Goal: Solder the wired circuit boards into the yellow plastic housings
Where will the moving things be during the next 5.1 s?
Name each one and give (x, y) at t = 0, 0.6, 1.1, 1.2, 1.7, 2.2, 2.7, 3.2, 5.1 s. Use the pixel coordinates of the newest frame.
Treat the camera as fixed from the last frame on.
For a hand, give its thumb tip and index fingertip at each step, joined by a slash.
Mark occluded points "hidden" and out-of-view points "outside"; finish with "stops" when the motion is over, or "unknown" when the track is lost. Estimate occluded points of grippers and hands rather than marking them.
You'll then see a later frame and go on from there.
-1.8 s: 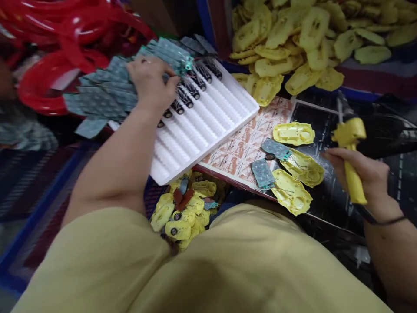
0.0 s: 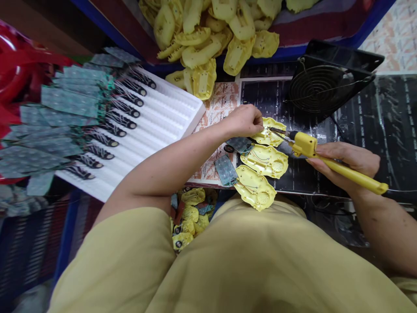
yellow soldering gun: (323, 159) (326, 156) (324, 165) (322, 164) (329, 166) (323, 167) (330, 166) (335, 160) hidden
yellow plastic housing: (270, 132) (270, 132) (270, 132) (270, 132) (270, 132) (270, 132) (270, 132) (270, 132) (208, 202)
yellow plastic housing: (265, 161) (265, 161) (265, 161) (265, 161) (265, 161) (265, 161) (265, 161) (265, 161) (222, 187)
yellow plastic housing: (255, 188) (255, 188) (255, 188) (255, 188) (255, 188) (255, 188) (255, 188) (255, 188) (203, 209)
left hand: (256, 130)/(259, 131) (257, 131)/(259, 131) (255, 134)/(258, 135) (256, 135)/(258, 135) (257, 136)/(263, 131) (257, 136)/(260, 132) (258, 133)/(260, 130) (261, 133)/(260, 130) (197, 186)/(224, 164)
right hand: (303, 160)/(313, 159) (310, 156)/(317, 141) (310, 161)/(312, 151) (305, 164)/(312, 162) (309, 162)/(322, 169) (310, 162)/(314, 154) (313, 163)/(324, 169) (319, 159)/(333, 144) unknown

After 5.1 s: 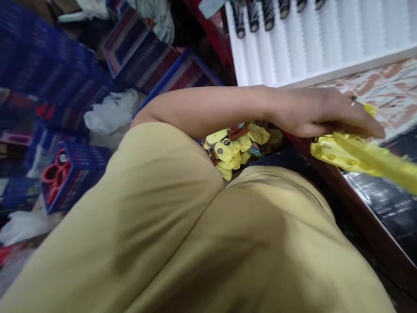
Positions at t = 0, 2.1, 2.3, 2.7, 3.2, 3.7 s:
left hand: (337, 127)/(375, 136) (254, 141)/(260, 145) (262, 140)/(269, 146) (272, 143)/(278, 151) (327, 127)/(342, 128) (310, 140)/(315, 141)

